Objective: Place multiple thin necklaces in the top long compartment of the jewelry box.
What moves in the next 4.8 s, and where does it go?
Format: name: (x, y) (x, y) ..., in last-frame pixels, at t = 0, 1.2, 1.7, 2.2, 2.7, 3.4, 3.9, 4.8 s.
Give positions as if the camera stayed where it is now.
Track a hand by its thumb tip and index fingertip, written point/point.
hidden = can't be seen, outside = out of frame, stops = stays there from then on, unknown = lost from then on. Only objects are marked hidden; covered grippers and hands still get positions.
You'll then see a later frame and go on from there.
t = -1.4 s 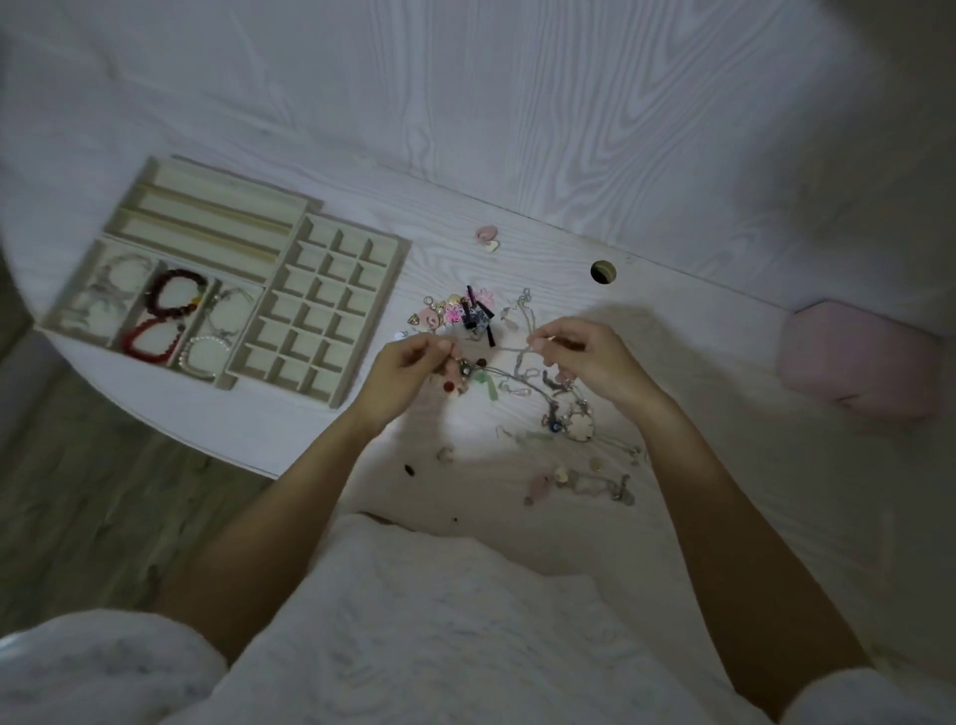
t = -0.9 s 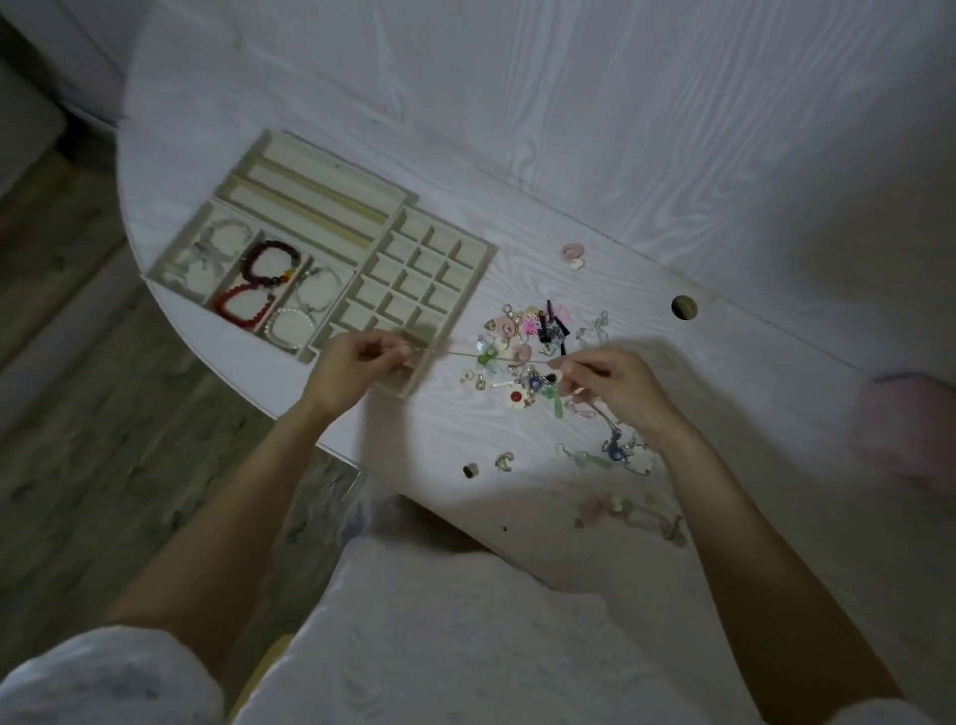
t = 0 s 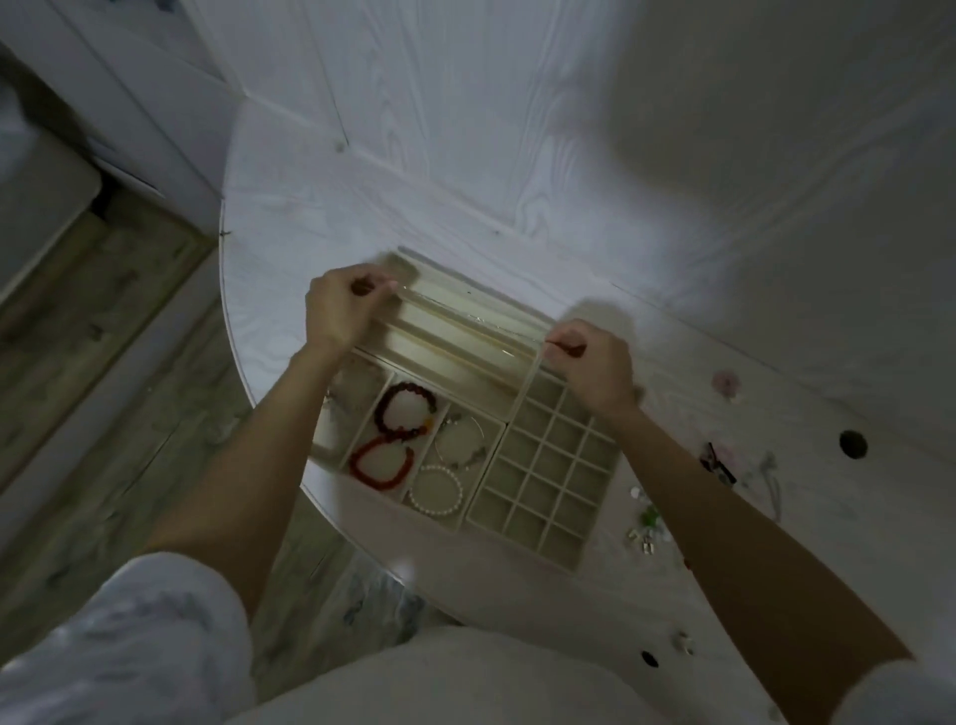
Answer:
left hand: (398, 281)/(396, 280) (416, 279)/(411, 273) (406, 261)/(397, 260) (409, 273)/(405, 268) (401, 267)/(398, 266) (394, 269)/(396, 265) (398, 263)/(398, 260) (714, 530)/(718, 518)
right hand: (544, 345)/(544, 338) (508, 335)/(509, 331) (545, 315)/(542, 317) (532, 340)/(535, 340) (541, 340)/(545, 338) (534, 337)/(533, 340) (534, 326)/(537, 342) (791, 578)/(790, 574)

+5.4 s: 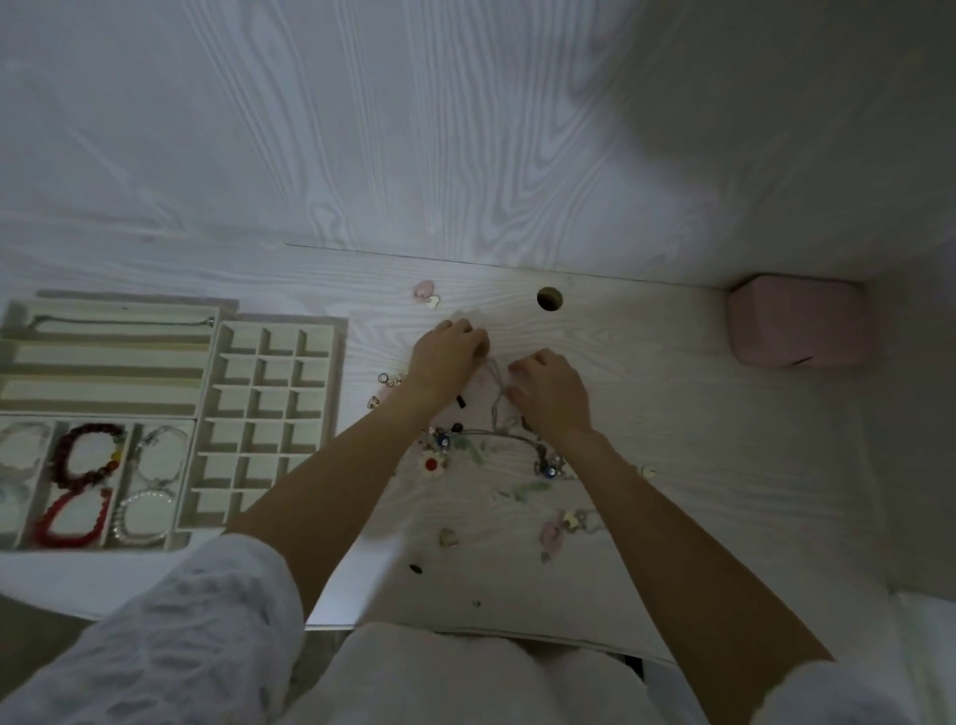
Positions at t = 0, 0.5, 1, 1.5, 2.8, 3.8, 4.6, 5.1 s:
sparkly silver chain necklace: (497, 377) (489, 370) (464, 364) (218, 385) (120, 360) (138, 359) (148, 358) (149, 359)
left hand: (480, 350)/(476, 347) (469, 328)/(459, 332) (400, 388)/(407, 366) (101, 436)/(101, 418) outside (11, 351)/(22, 356) (11, 358)/(9, 363) (6, 358)/(7, 364)
right hand: (509, 380)/(513, 363) (492, 353)/(483, 366) (523, 364)/(525, 375) (315, 366)/(317, 367) (192, 350)/(199, 353) (225, 365)/(220, 366) stops

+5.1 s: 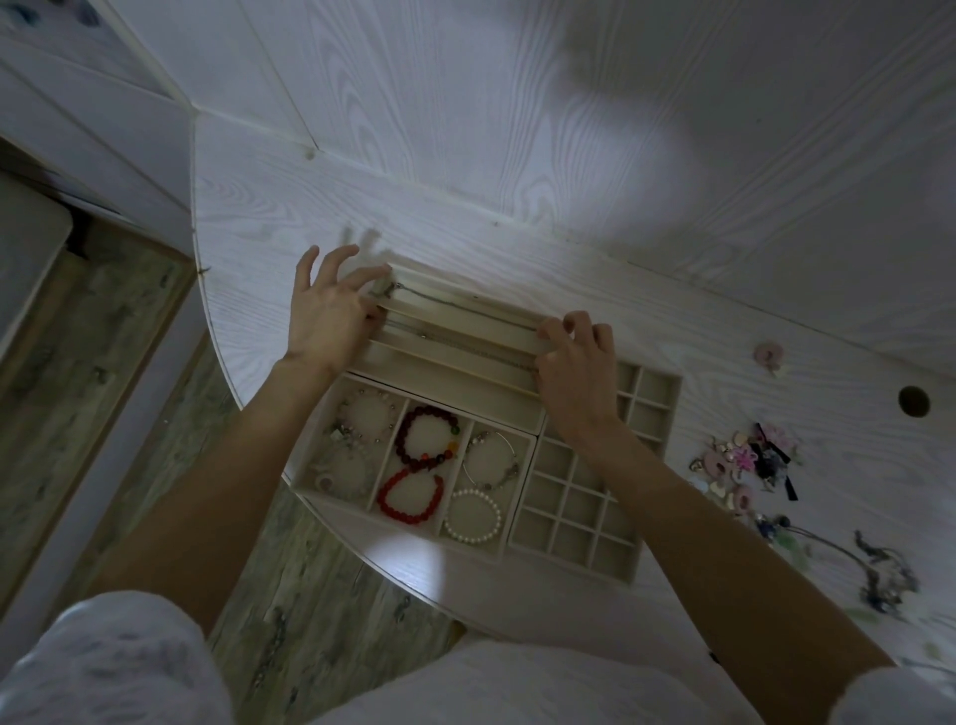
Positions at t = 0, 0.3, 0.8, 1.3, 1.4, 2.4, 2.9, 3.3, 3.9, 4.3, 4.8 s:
dark silver chain necklace: (829, 544) (829, 544) (848, 554) (864, 563) (859, 560) (933, 557) (817, 535) (590, 443) (558, 365) (521, 374) (453, 328)
left hand: (369, 320)/(369, 327) (373, 317)/(374, 318) (732, 548)/(713, 532) (815, 541)/(815, 528) (819, 530)/(812, 519) (845, 518)/(869, 545) (712, 520)/(718, 499) (477, 439)/(485, 431) (543, 372)/(545, 340) (515, 334)/(519, 329) (377, 280)/(376, 286)
right hand: (555, 377)/(552, 377) (553, 373)/(559, 368) (807, 549)/(795, 542) (921, 597)/(916, 569) (935, 599)/(925, 568) outside (896, 541)/(866, 535) (681, 438)/(670, 438) (559, 345)/(541, 334) (522, 392)/(501, 384) (531, 345)/(523, 345)

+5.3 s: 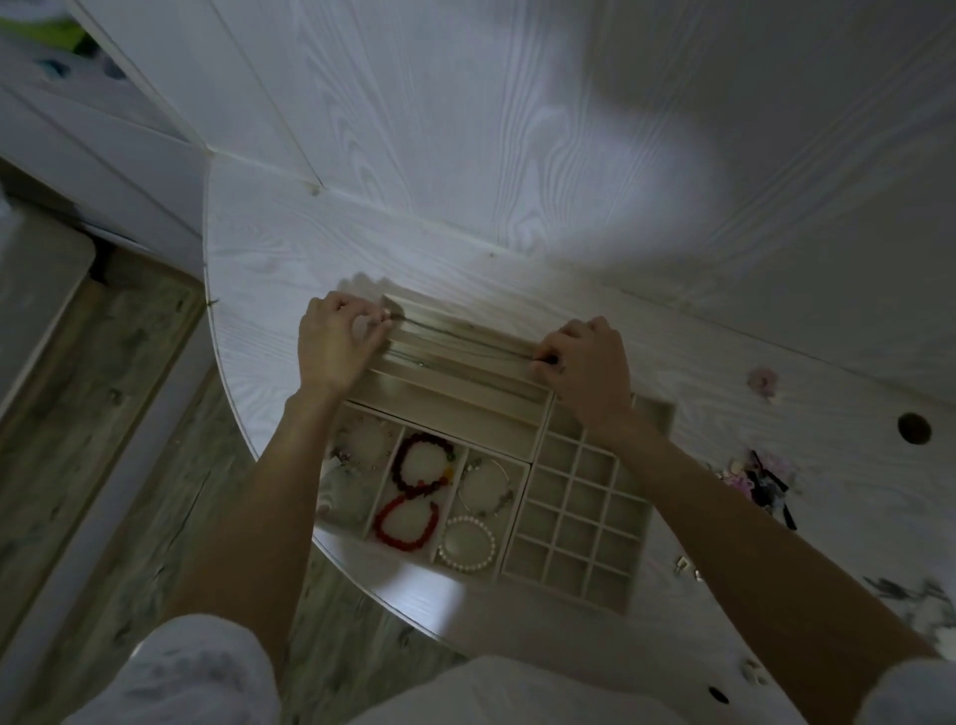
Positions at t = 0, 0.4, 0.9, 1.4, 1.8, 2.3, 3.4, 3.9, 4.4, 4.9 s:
fine silver necklace: (931, 611) (931, 611) (931, 611) (931, 611) (931, 611) (931, 611) (931, 611) (928, 612) (899, 619) outside
left hand: (387, 323)/(379, 323) (375, 326)/(374, 321) (400, 331)/(400, 320) (392, 321)/(393, 317) (396, 321)/(396, 317) (388, 319)/(388, 316) (844, 630)/(843, 602) (874, 589)/(857, 573) (850, 599)/(837, 589) (868, 616)/(879, 614)
right hand: (535, 365)/(541, 362) (557, 359)/(557, 353) (535, 366)/(541, 363) (529, 367)/(537, 361) (537, 363)/(539, 360) (539, 359)/(540, 357) (953, 680)/outside outside (913, 623)/(898, 597) outside

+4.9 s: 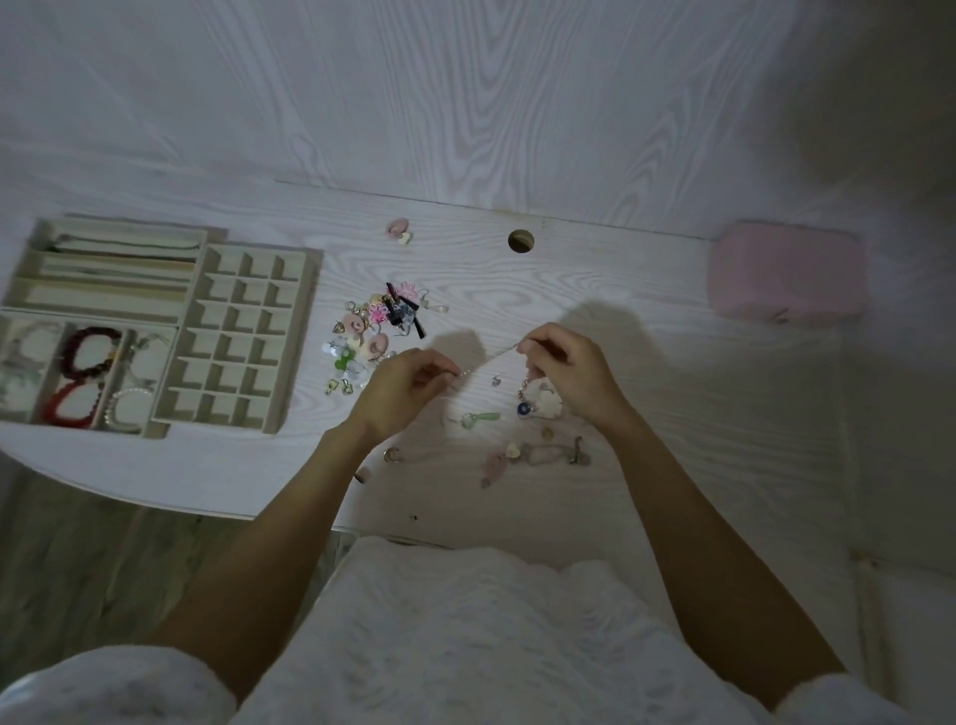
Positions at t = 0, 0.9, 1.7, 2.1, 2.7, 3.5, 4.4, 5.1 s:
fine silver necklace: (488, 360) (517, 361) (524, 349) (511, 355) (486, 360) (436, 348) (318, 337) (100, 280)
short silver chain piece: hidden hidden (518, 383) (518, 366) (489, 385) stops
left hand: (449, 376)/(457, 373) (500, 360)/(505, 371) (494, 359)/(497, 357) (482, 367)/(488, 366) (468, 360)/(471, 359) (415, 362)/(420, 337) (295, 347)/(307, 342) (16, 274)/(14, 281)
right hand: (525, 348)/(521, 355) (538, 363)/(524, 343) (557, 336)/(547, 334) (548, 339)/(536, 349) (525, 357)/(514, 348) (457, 324)/(449, 330) (348, 325)/(345, 353) (214, 289)/(207, 284)

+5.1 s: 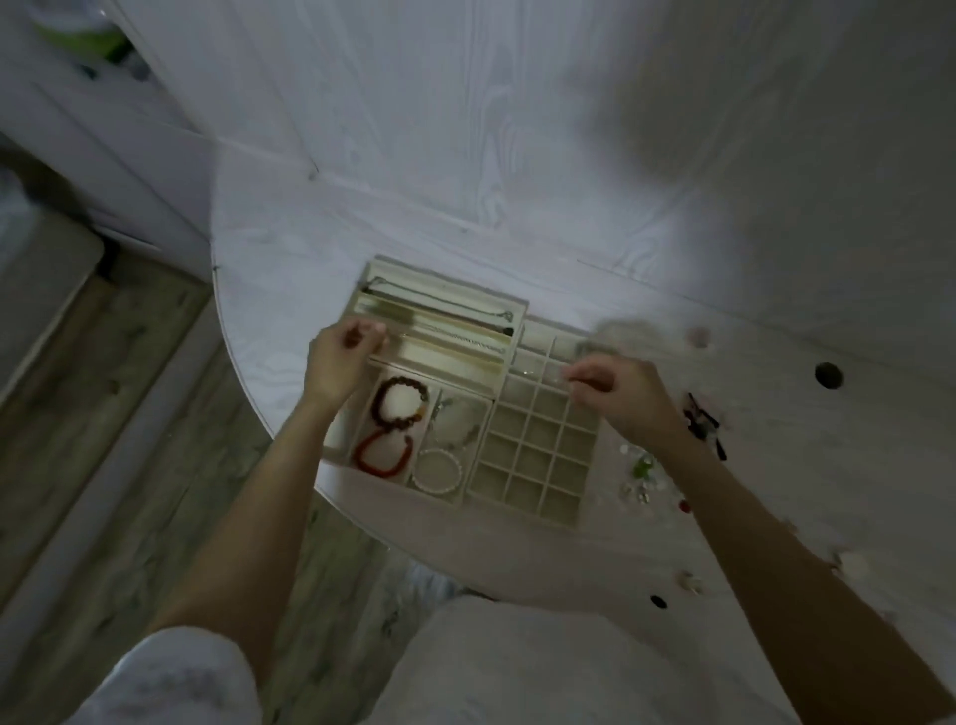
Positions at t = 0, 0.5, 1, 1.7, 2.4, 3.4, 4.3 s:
fine silver necklace: (471, 356) (415, 337) (409, 349) (411, 350) (412, 349) (414, 351) (432, 359)
left hand: (382, 328)/(386, 338) (342, 320)/(345, 318) (354, 328)/(357, 322) (348, 333)/(350, 342) (346, 334)/(346, 344) (351, 337)/(353, 343) (575, 409)/(573, 410)
right hand: (571, 385)/(564, 378) (498, 368)/(488, 358) (487, 381)/(475, 374) (484, 379)/(491, 388) (496, 371)/(501, 379) (490, 380)/(504, 392) (659, 461)/(648, 460)

